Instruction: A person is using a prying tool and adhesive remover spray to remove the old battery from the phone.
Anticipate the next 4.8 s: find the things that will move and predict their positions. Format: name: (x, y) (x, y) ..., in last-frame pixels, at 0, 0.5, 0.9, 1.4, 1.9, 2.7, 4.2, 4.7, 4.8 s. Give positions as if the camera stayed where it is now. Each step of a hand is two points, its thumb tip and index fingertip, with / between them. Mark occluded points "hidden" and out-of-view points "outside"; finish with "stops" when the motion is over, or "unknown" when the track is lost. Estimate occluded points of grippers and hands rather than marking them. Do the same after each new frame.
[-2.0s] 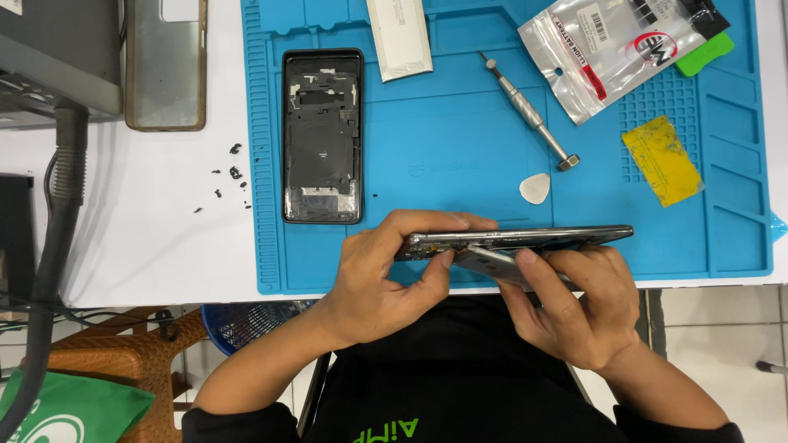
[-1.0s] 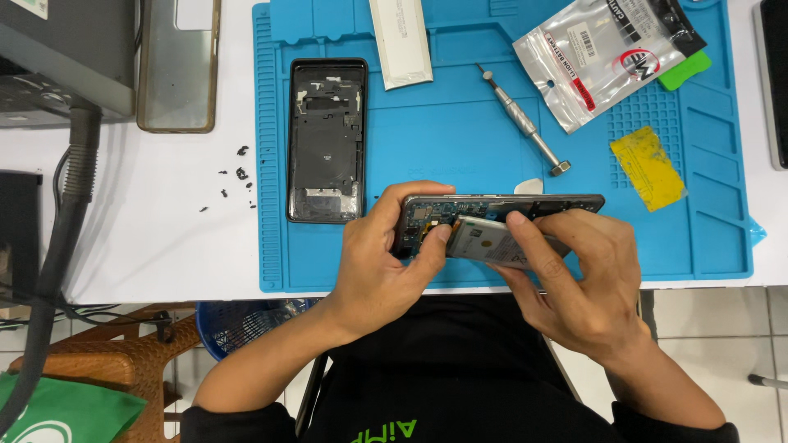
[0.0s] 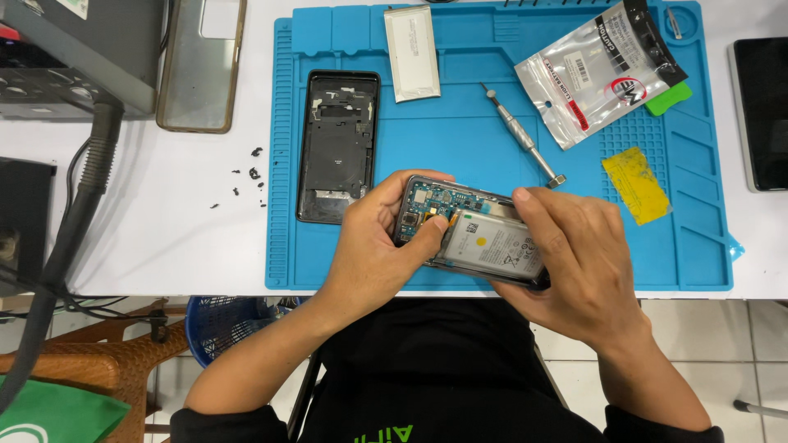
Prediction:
smartphone with its back removed: (480, 230) (479, 237) (473, 235) (460, 228) (446, 228) (464, 216) (448, 228) (459, 225) (464, 226)
silver battery with orange flex connector: (495, 245) (492, 250) (488, 251) (472, 248) (463, 245) (480, 230) (462, 240) (478, 240) (481, 241)
left hand: (443, 216)/(451, 186) (438, 221)/(450, 189) (437, 218)/(450, 182) (383, 195)/(420, 148) (405, 257)/(401, 158) (337, 232)/(388, 162) (388, 228)/(397, 167) (363, 234)/(394, 166) (366, 248)/(398, 165)
right hand: (486, 265)/(519, 198) (489, 269)/(515, 208) (489, 270)/(504, 203) (471, 277)/(461, 200) (441, 270)/(464, 180) (443, 252)/(479, 172) (439, 256)/(462, 187) (444, 263)/(473, 185) (443, 271)/(471, 187)

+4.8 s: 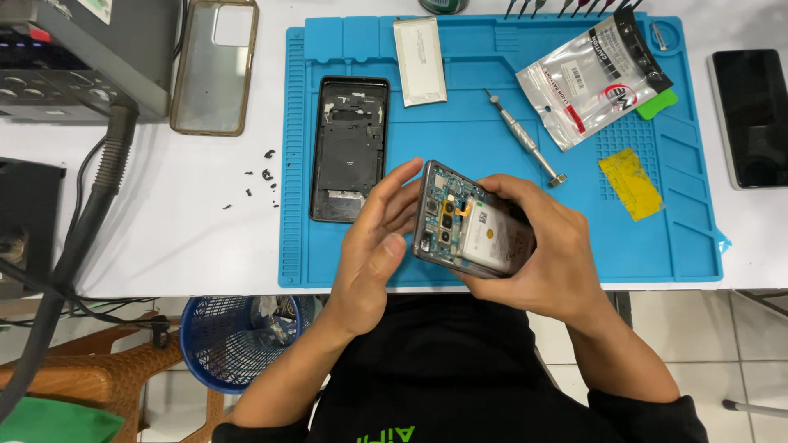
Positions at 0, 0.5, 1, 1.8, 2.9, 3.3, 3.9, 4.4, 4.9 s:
smartphone with its back removed: (478, 221) (503, 209) (522, 215) (505, 219) (520, 246) (518, 244) (494, 215) (452, 179) (357, 222)
silver battery with orange flex connector: (494, 235) hidden hidden (519, 228) (538, 262) (535, 261) (510, 230) hidden hidden
left hand: (397, 235)/(417, 162) (402, 226)/(427, 149) (410, 224)/(431, 149) (483, 260)/(465, 149) (459, 270)/(426, 285) (457, 268)/(426, 285) (421, 251)/(426, 258) (306, 267)/(308, 255) (240, 334)/(252, 327)
right hand: (457, 265)/(484, 184) (504, 274)/(482, 183) (532, 270)/(480, 179) (484, 269)/(493, 181) (493, 267)/(552, 200) (492, 268)/(549, 199) (470, 271)/(487, 164) (487, 159)/(394, 145) (369, 200)/(306, 187)

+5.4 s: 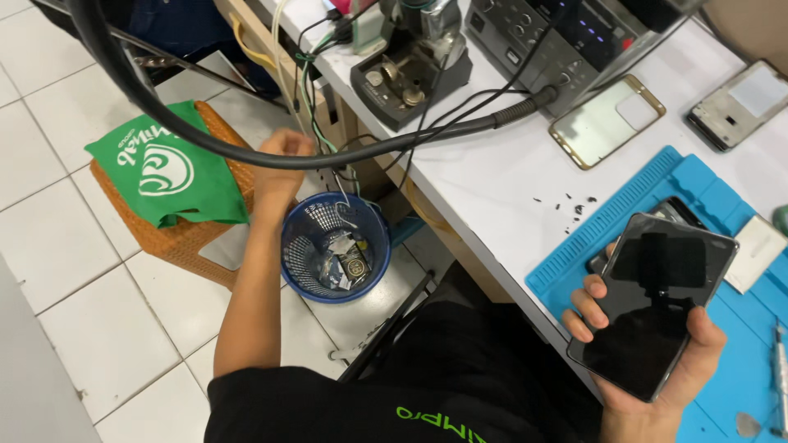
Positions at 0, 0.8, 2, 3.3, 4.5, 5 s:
smartphone with its back removed: (654, 305) (640, 310) (769, 351) outside outside outside
black charging cable: hidden (319, 130) (520, 238) (621, 251) (546, 358) (491, 332)
left hand: (306, 140)/(307, 145) (314, 111)/(315, 127) (624, 331)/(649, 280) (299, 189)/(314, 196) (750, 439)/(749, 438) (714, 410)/(700, 408)
right hand: (694, 312)/(615, 253) (674, 318)/(604, 259) outside/(726, 282) outside/(775, 272) outside outside

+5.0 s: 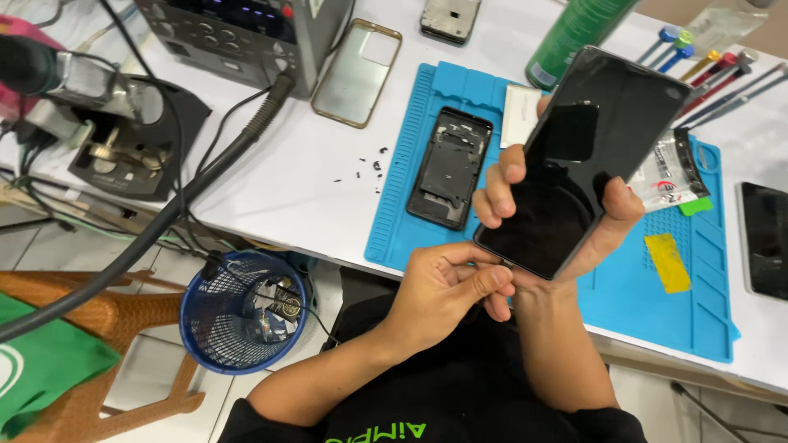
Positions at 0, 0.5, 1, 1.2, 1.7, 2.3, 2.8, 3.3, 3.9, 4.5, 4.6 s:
smartphone with its back removed: (579, 166) (539, 180) (374, 233) (358, 260) (310, 256) (246, 243) (245, 245) (244, 243) (256, 240) stops
black charging cable: (325, 332) (264, 350) (172, 437) (180, 433) (202, 422) (230, 409) (228, 402) (228, 403) (233, 395) (236, 351) (235, 352)
left hand: (508, 273)/(508, 274) (494, 279)/(491, 282) (348, 342)/(360, 337) (343, 357)/(353, 350) (298, 361)/(314, 355) (248, 345)/(266, 340) (248, 345)/(262, 344) (246, 348)/(256, 346) (251, 347)/(264, 342) (247, 350)/(260, 341) (247, 349)/(257, 342)
right hand: (614, 181)/(541, 108) (574, 203)/(516, 127) (402, 269)/(350, 177) (377, 285)/(327, 206) (332, 271)/(282, 204) (257, 254)/(219, 196) (254, 258)/(219, 196) (258, 256)/(215, 194) (270, 249)/(229, 190) (263, 252)/(229, 191) (262, 250)/(226, 193)

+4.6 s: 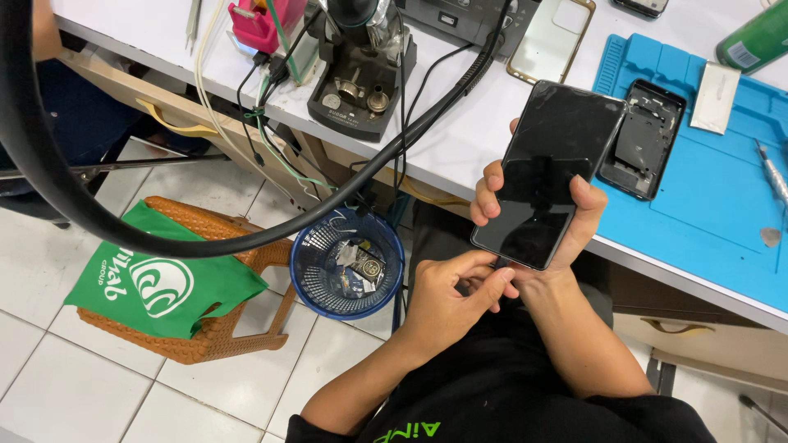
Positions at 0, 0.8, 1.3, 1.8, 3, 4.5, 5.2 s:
smartphone with its back removed: (547, 176) (516, 181) (491, 179) (501, 178) (467, 218) (466, 228) (467, 229)
silver battery with orange flex connector: hidden hidden (498, 199) hidden (482, 242) stops
black charging cable: (489, 276) (512, 288) (508, 288) (504, 288) hidden hidden hidden
left hand: (510, 273)/(506, 270) (493, 251)/(482, 207) (479, 248)/(484, 211) (478, 248)/(483, 208) (462, 239)/(444, 156) (443, 227)/(455, 169) (441, 231)/(455, 169)
right hand: (575, 181)/(515, 131) (501, 203)/(480, 171) (463, 209)/(508, 144) (472, 210)/(508, 137) (452, 277)/(456, 213) (460, 270)/(456, 218) (461, 272)/(457, 219)

